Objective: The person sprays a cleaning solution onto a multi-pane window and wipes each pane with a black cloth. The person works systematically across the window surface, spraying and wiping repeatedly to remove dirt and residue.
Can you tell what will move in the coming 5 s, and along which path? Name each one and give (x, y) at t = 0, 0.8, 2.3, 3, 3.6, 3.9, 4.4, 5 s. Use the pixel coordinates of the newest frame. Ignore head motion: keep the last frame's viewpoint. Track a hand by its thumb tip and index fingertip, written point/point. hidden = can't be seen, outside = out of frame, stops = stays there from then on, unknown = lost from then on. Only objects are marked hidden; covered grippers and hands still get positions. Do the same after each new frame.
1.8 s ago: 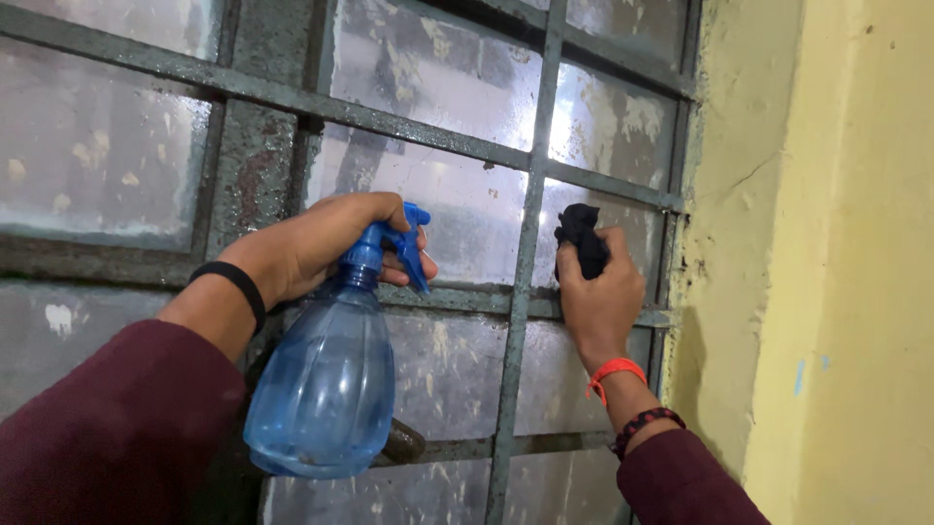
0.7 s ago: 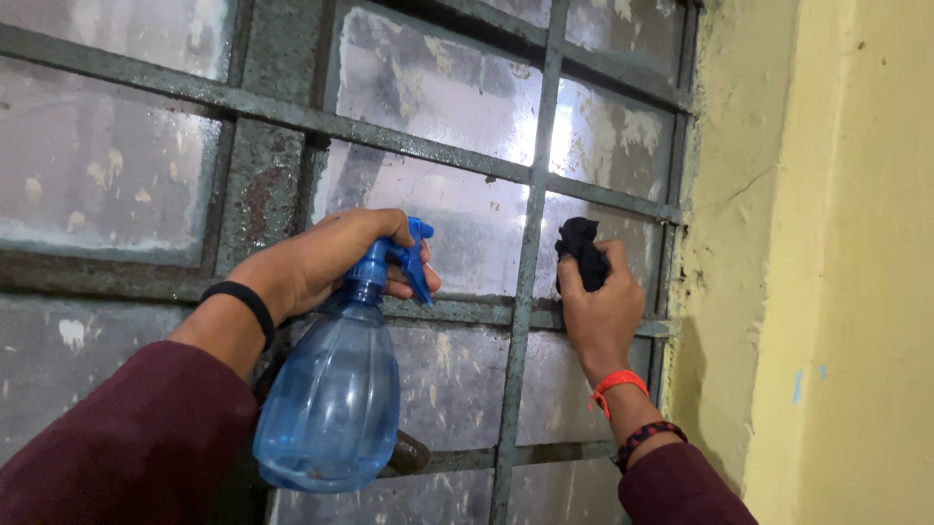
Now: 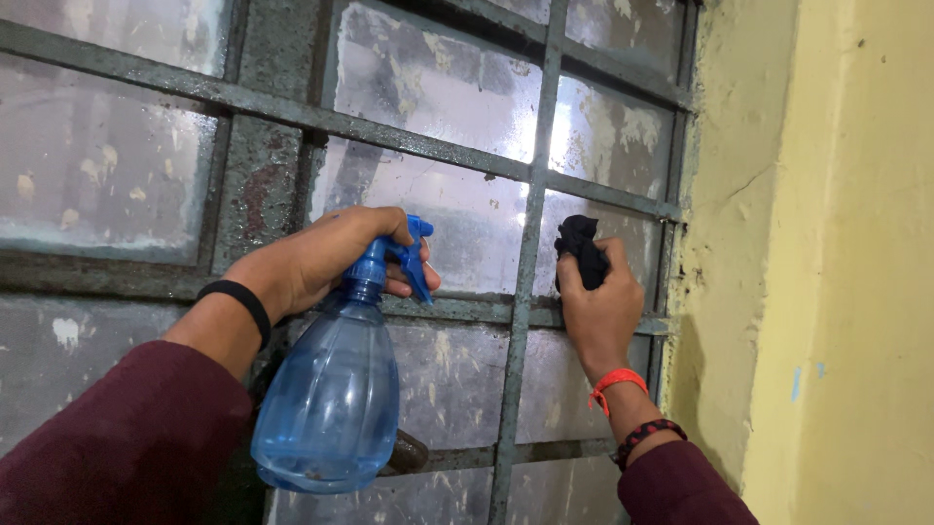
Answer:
black cloth: (582, 252) (654, 240) (583, 377) (586, 366) (604, 372) (603, 374) (547, 394) (577, 372)
right hand: (567, 254)/(588, 255) (636, 243)/(663, 236) (573, 389)/(593, 365) (566, 383)/(586, 355) (578, 381)/(600, 362) (584, 385)/(603, 364) (558, 401)/(574, 373) (565, 387)/(581, 369)

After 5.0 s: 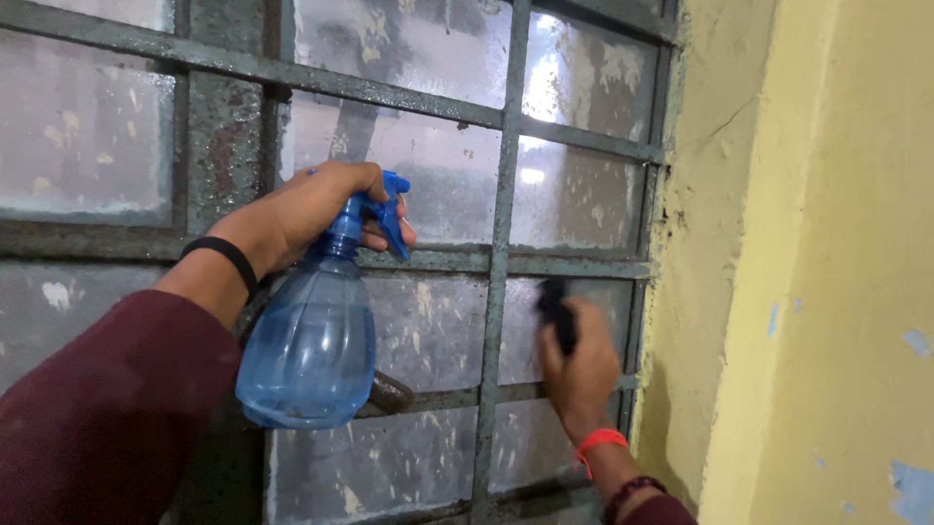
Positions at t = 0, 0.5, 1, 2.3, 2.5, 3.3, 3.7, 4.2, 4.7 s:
blue spray bottle: (318, 321) (321, 329) (322, 331) (442, 501) (463, 516) (479, 524) outside outside (477, 524)
black cloth: (556, 314) (554, 326) (556, 328) (585, 331) (582, 330) (575, 333) (586, 324) (541, 333) (579, 323)
left hand: (381, 189)/(398, 211) (384, 192)/(401, 215) (385, 194)/(404, 218) (489, 360)/(465, 366) (514, 379)/(481, 372) (507, 377)/(475, 379) (502, 381)/(475, 380) stops
right hand: (545, 328)/(561, 311) (544, 334)/(561, 315) (547, 335)/(564, 316) (572, 331)/(590, 322) (572, 332)/(589, 323) (564, 334)/(582, 322) (571, 334)/(587, 315) (538, 360)/(551, 334) (578, 339)/(586, 325)

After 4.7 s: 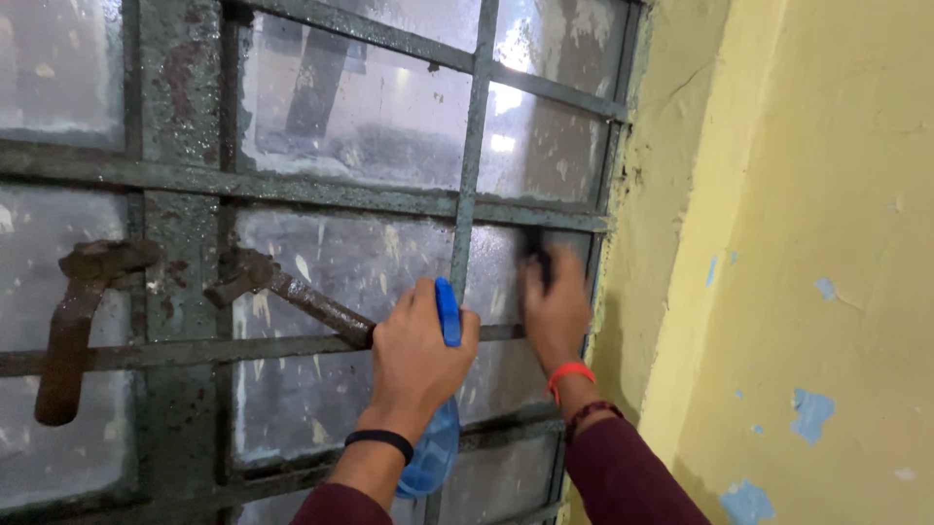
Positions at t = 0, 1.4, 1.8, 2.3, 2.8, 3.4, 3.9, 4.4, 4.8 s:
blue spray bottle: (436, 429) (440, 425) (447, 431) outside (493, 469) (381, 456) outside outside outside
black cloth: (536, 257) (532, 260) (579, 322) (552, 390) (595, 394) (569, 404) (555, 372) (531, 373) (543, 370)
left hand: (461, 308)/(437, 302) (464, 307)/(439, 300) (472, 308)/(442, 304) (504, 426)/(478, 439) (519, 447)/(497, 450) (409, 426)/(388, 430) (340, 427)/(321, 424) (327, 404)/(344, 437) (330, 396)/(348, 431)
right hand: (534, 271)/(541, 258) (516, 274)/(529, 250) (573, 317)/(593, 301) (568, 378)/(589, 374) (602, 376)/(611, 369) (578, 378)/(581, 371) (543, 369)/(570, 359) (523, 385)/(542, 363) (529, 380)/(547, 357)

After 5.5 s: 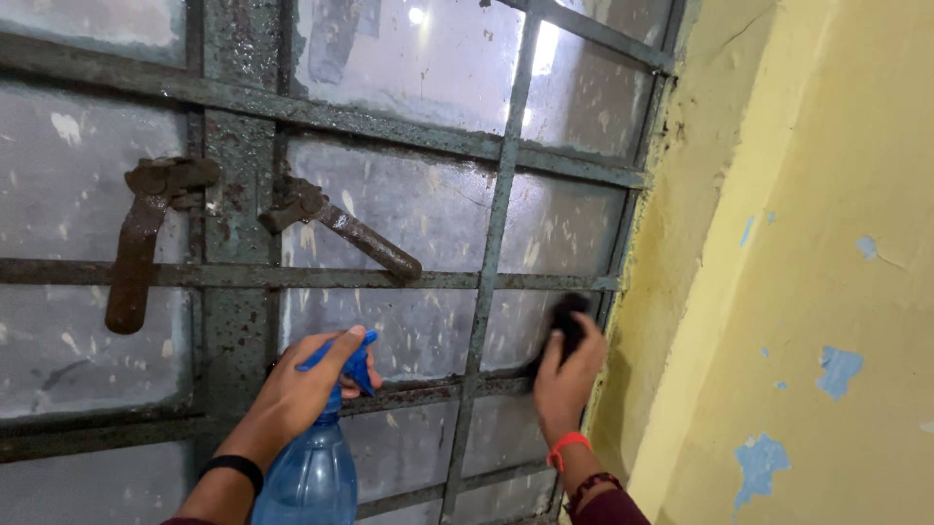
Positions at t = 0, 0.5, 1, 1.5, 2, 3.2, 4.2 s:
black cloth: (565, 328) (529, 322) (529, 324) (529, 326) (528, 326) (542, 321) (548, 326)
right hand: (553, 334)/(574, 317) (519, 330)/(539, 313) (520, 333)/(541, 315) (520, 336)/(540, 318) (519, 336)/(538, 319) (532, 334)/(547, 314) (538, 334)/(558, 319)

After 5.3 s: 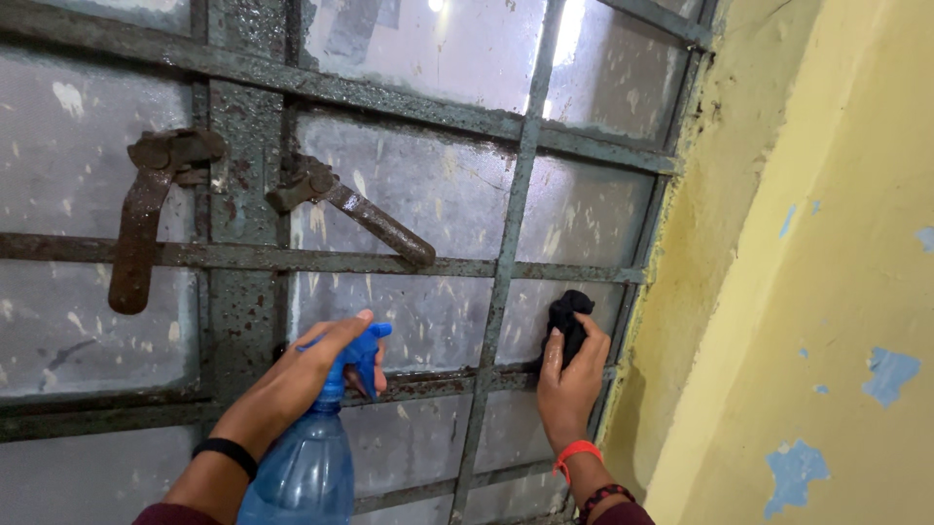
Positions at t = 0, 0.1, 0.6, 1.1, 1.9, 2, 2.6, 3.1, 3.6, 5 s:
blue spray bottle: (306, 458) (307, 457) (303, 461) (407, 472) (438, 477) (437, 475) (383, 455) (378, 441) stops
black cloth: (568, 324) (569, 324) (568, 324) (565, 328) (569, 335) (571, 336) (585, 340) (621, 354) (570, 334) (532, 315)
left hand: (366, 311)/(378, 362) (366, 310)/(379, 361) (363, 311)/(380, 361) (473, 344)/(461, 389) (493, 359)/(475, 377) (489, 354)/(474, 381) (437, 328)/(445, 363) (437, 322)/(444, 360) stops
right hand: (557, 331)/(579, 316) (557, 331)/(578, 316) (557, 333)/(578, 316) (558, 336)/(576, 319) (563, 344)/(580, 328) (565, 345)/(581, 329) (583, 340)/(599, 325) (617, 353)/(635, 338) (587, 359)/(584, 326) (535, 345)/(536, 310)

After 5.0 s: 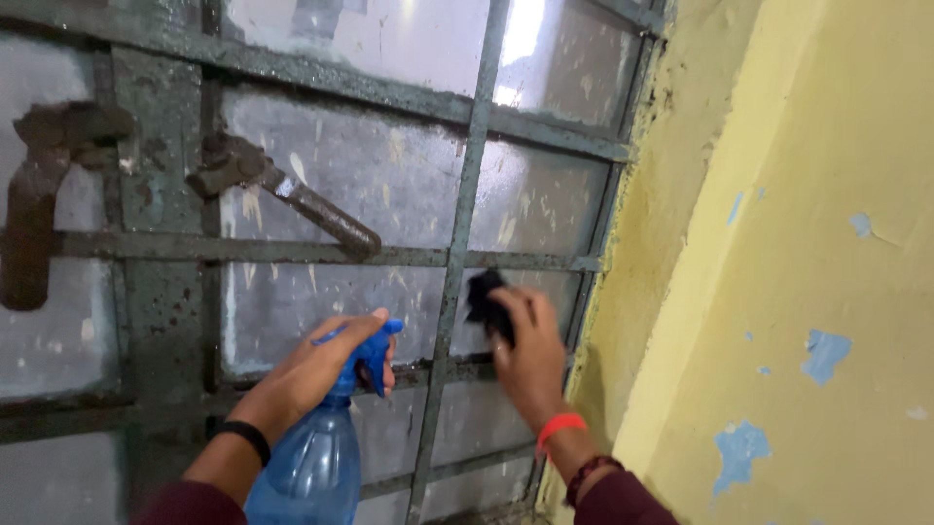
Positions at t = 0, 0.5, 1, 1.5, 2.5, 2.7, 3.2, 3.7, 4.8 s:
black cloth: (490, 303) (514, 311) (517, 318) (518, 319) (519, 321) (520, 320) (478, 304) (529, 296) (558, 381)
right hand: (494, 335)/(494, 298) (512, 329)/(526, 301) (511, 332)/(526, 309) (511, 334)/(528, 310) (512, 335)/(528, 312) (513, 335)/(529, 312) (487, 322)/(495, 289) (538, 322)/(539, 286) (555, 345)/(567, 314)

